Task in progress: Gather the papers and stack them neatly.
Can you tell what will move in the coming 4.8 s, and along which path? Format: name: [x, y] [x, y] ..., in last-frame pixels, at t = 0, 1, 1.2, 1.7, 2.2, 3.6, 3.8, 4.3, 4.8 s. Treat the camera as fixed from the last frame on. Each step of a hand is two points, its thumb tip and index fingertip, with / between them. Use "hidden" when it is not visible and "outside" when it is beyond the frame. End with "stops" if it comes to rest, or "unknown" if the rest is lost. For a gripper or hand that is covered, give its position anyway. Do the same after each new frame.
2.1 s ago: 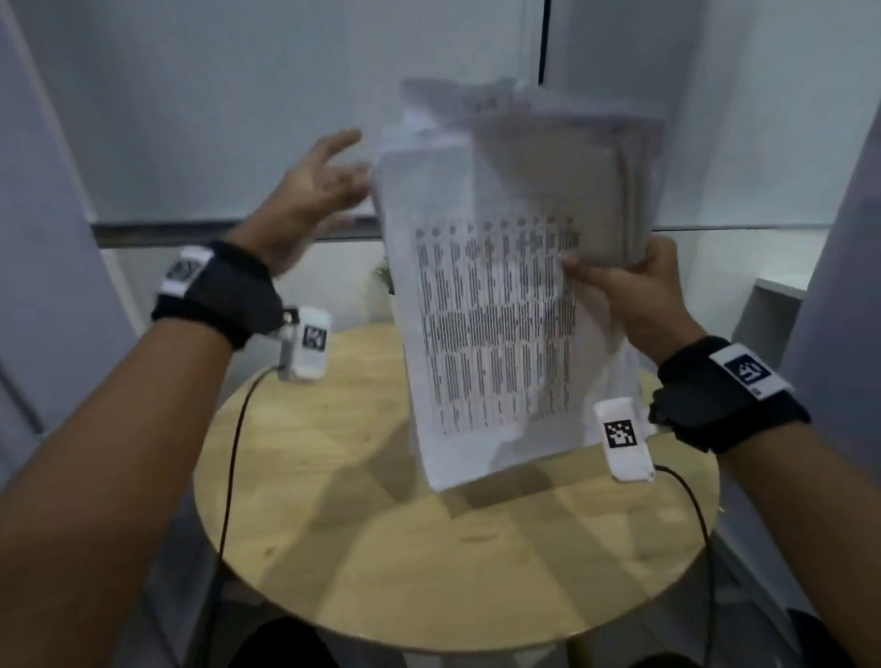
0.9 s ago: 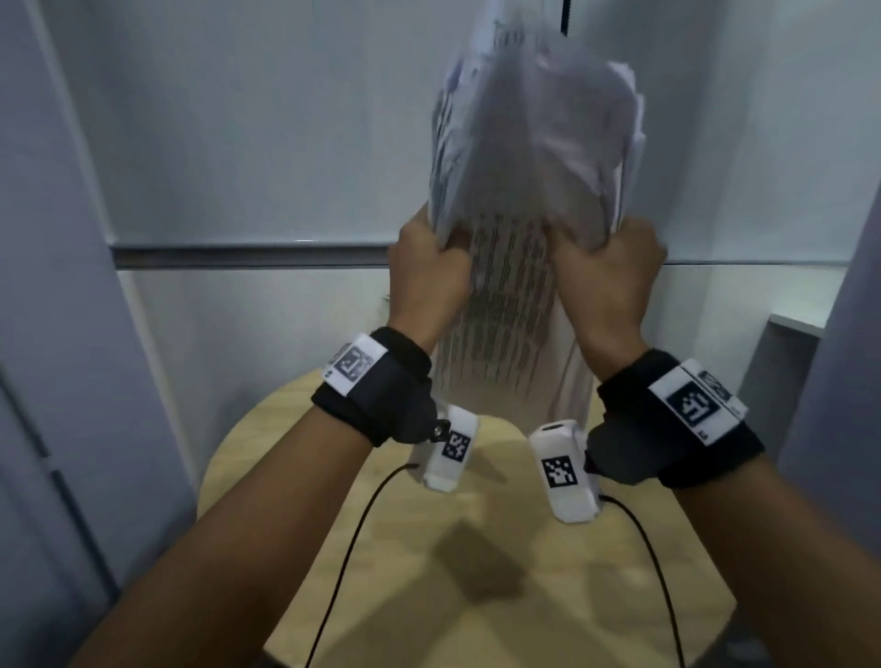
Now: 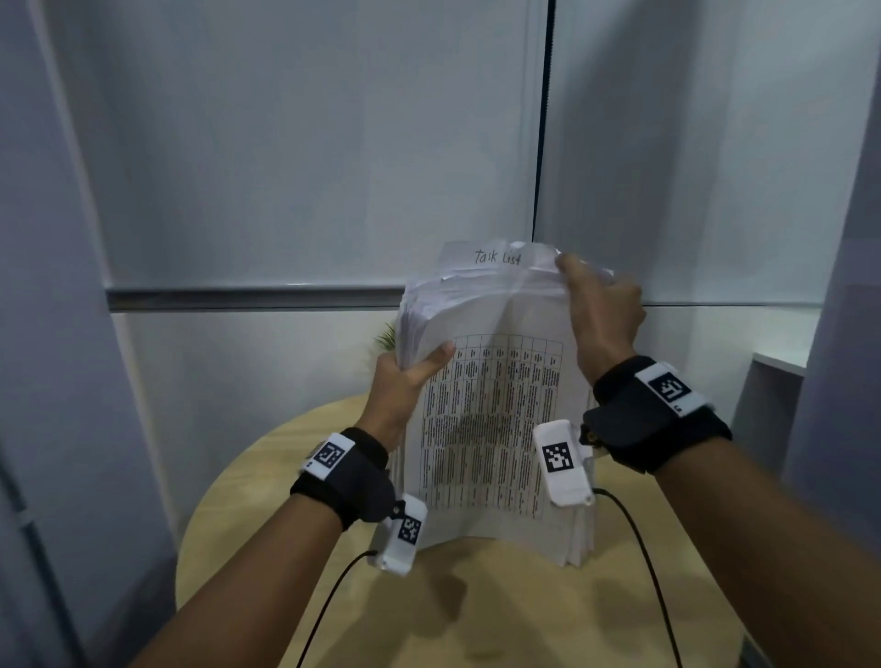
stack of printed papers: [496, 410] [496, 407] [495, 405] [490, 419] [500, 420] [504, 415] [502, 422] [493, 401] [489, 371]
printed sheet headed "Task List": [498, 258] [506, 256] [502, 257] [498, 262] [528, 247] [524, 456] [510, 439] [496, 403] [489, 368]
left hand: [457, 339]/[439, 344] [434, 262]/[424, 301] [471, 306]/[442, 316] [453, 377]/[437, 352] [459, 364]/[441, 343] [456, 365]/[455, 366] [423, 325]/[457, 340] [441, 345]/[430, 323] [436, 311]/[419, 297]
right hand: [559, 251]/[571, 271] [548, 253]/[573, 274] [524, 287]/[560, 287] [546, 256]/[549, 253] [573, 168]/[580, 166] [562, 359]/[574, 356] [555, 354]/[608, 351] [542, 416]/[546, 387] [531, 392]/[540, 385]

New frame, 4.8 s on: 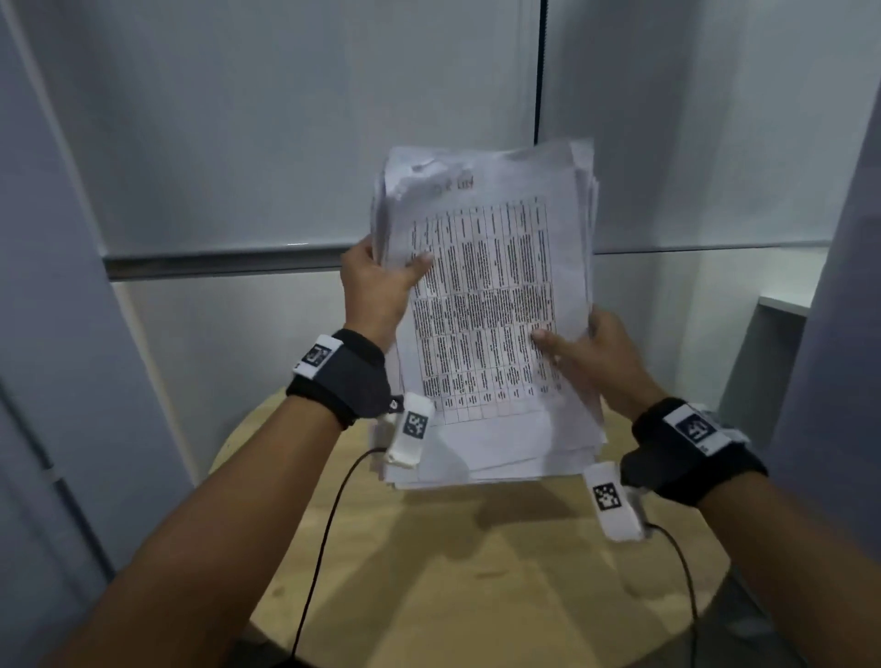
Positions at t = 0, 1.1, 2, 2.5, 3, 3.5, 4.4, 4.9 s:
stack of printed papers: [487, 314] [484, 340] [486, 344] [485, 347] [487, 346] [477, 346] [488, 282] [490, 282]
printed sheet headed "Task List": [487, 311] [484, 346] [486, 353] [485, 354] [486, 356] [475, 356] [472, 285] [485, 284]
left hand: [432, 255]/[414, 242] [425, 230]/[428, 274] [432, 211]/[409, 243] [417, 195]/[409, 230] [415, 208]/[399, 255] [444, 364]/[432, 333] [429, 258]/[399, 253] [457, 290]/[434, 254]
right hand: [530, 333]/[540, 327] [542, 204]/[571, 226] [547, 212]/[552, 223] [547, 202]/[550, 215] [535, 291]/[544, 266] [508, 348]/[514, 326] [533, 368]/[527, 356] [537, 347]/[555, 364]

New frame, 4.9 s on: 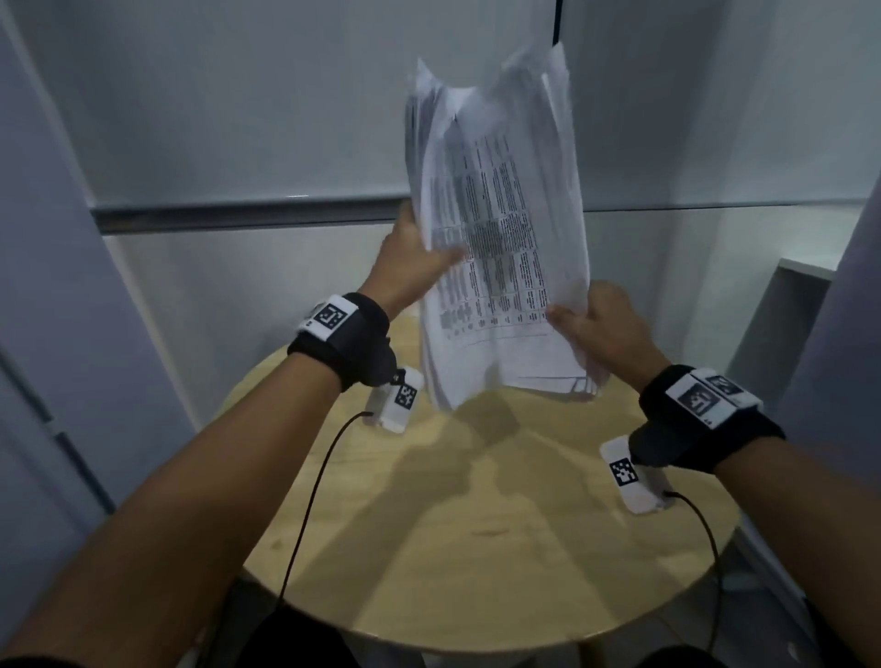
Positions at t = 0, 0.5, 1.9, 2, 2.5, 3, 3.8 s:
stack of printed papers: [498, 234] [503, 236] [504, 299] stops
printed sheet headed "Task List": [493, 237] [489, 236] [504, 308] stops
left hand: [463, 243]/[438, 203] [432, 236]/[429, 227] [447, 158]/[437, 193] [448, 165]/[441, 193] [424, 157]/[416, 197] [459, 142]/[433, 194] [449, 141]/[428, 193]
right hand: [546, 306]/[565, 325] [541, 346]/[551, 357] [577, 148]/[586, 189] [582, 136]/[596, 191] [582, 136]/[595, 177] [574, 135]/[588, 175] [575, 128]/[595, 166]

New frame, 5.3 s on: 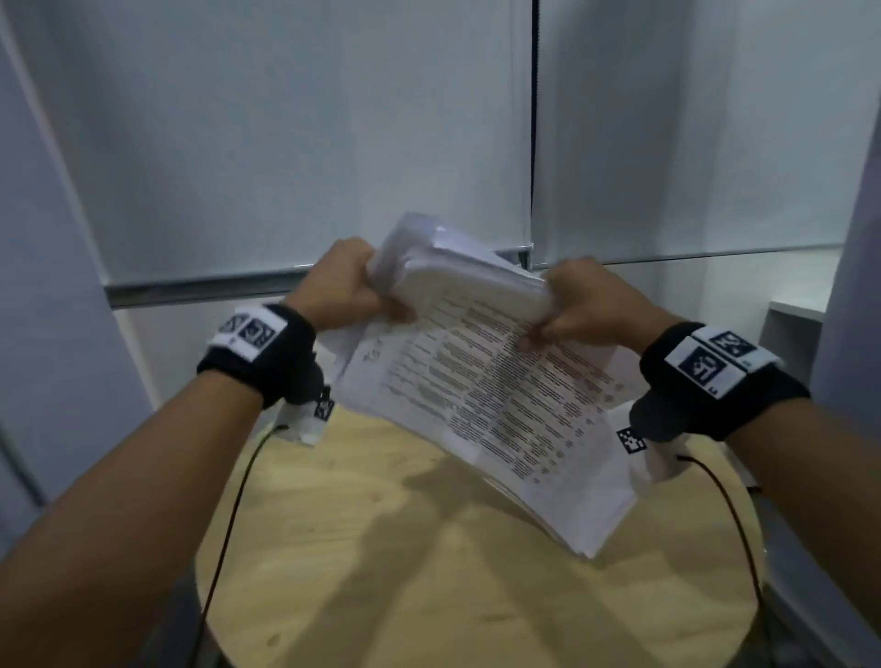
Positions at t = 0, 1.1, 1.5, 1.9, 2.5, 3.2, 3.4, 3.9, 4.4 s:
stack of printed papers: [489, 379] [504, 341] [501, 411] [503, 420] [501, 423] [504, 386] [503, 419] [504, 430] [505, 429]
printed sheet headed "Task List": [489, 387] [500, 350] [496, 414] [498, 431] [497, 433] [497, 400] [497, 432] stops
left hand: [415, 315]/[398, 293] [370, 333]/[387, 309] [410, 389]/[399, 369] [402, 379]/[394, 378] [409, 399]/[407, 378] [401, 351]/[400, 339] [419, 403]/[416, 392] [379, 352]/[383, 371] [384, 343]/[384, 363]
right hand: [518, 349]/[533, 316] [602, 303]/[606, 292] [583, 390]/[583, 372] [578, 395]/[585, 380] [584, 404]/[582, 376] [592, 358]/[591, 332] [570, 419]/[573, 390] [611, 366]/[598, 357] [624, 322]/[622, 349]

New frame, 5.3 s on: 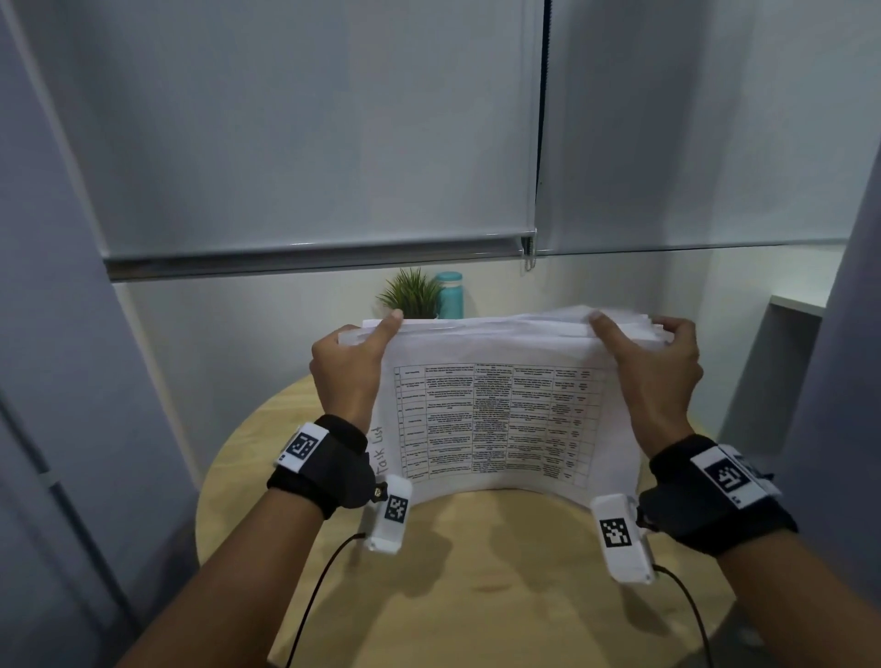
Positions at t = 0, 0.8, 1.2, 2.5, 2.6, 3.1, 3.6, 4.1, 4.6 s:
stack of printed papers: [502, 410] [504, 413] [504, 413] [501, 415] [502, 417] [500, 411] [503, 407] [497, 398] [486, 329]
printed sheet headed "Task List": [497, 419] [499, 422] [498, 423] [496, 427] [495, 428] [494, 422] [493, 419] [484, 409] [481, 345]
left hand: [395, 311]/[385, 340] [389, 312]/[385, 343] [382, 314]/[379, 344] [410, 372]/[397, 343] [410, 371]/[395, 341] [410, 368]/[388, 335] [410, 369]/[402, 351] [467, 357]/[467, 250] [438, 256]/[417, 247]
right hand: [599, 313]/[646, 317] [612, 303]/[637, 321] [607, 300]/[645, 313] [597, 414]/[587, 366] [595, 414]/[589, 361] [597, 401]/[590, 346] [592, 399]/[583, 357] [556, 356]/[556, 332] [576, 246]/[586, 217]

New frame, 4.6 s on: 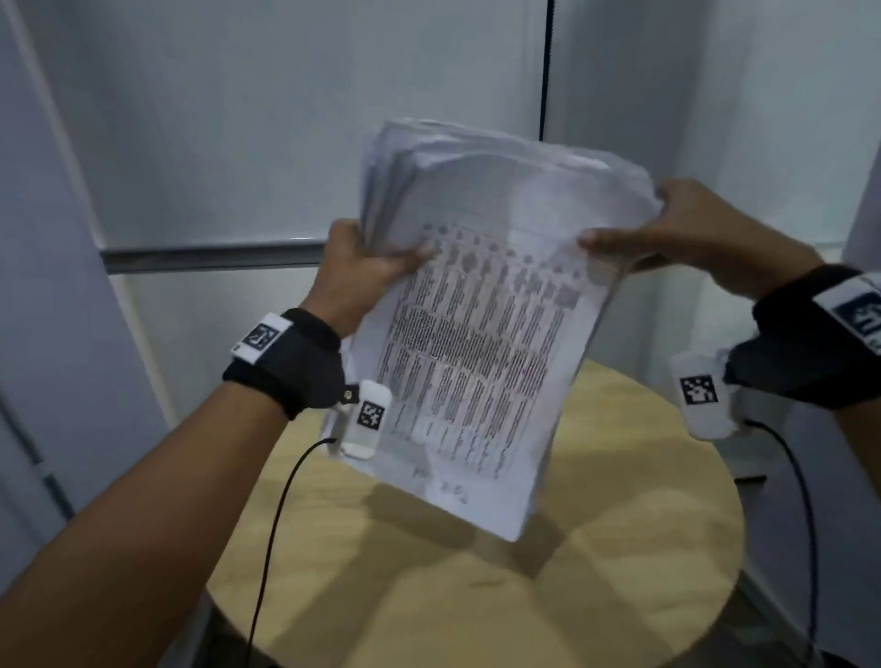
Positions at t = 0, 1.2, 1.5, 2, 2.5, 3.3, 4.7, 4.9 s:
stack of printed papers: [485, 324] [487, 359] [482, 357] [488, 362] [493, 364] [486, 382] [490, 362] [493, 348]
printed sheet headed "Task List": [479, 340] [487, 368] [482, 366] [488, 370] [490, 375] [486, 395] [490, 373] [491, 362]
left hand: [437, 250]/[417, 241] [412, 204]/[389, 249] [405, 219]/[398, 252] [412, 209]/[401, 256] [411, 183]/[400, 261] [388, 192]/[400, 255] [445, 344]/[402, 338] [445, 331]/[407, 330]
right hand: [576, 241]/[587, 213] [562, 194]/[563, 244] [559, 189]/[562, 235] [564, 189]/[584, 220] [530, 317]/[553, 275] [514, 352]/[523, 328] [507, 412]/[522, 392] [512, 399]/[526, 386]

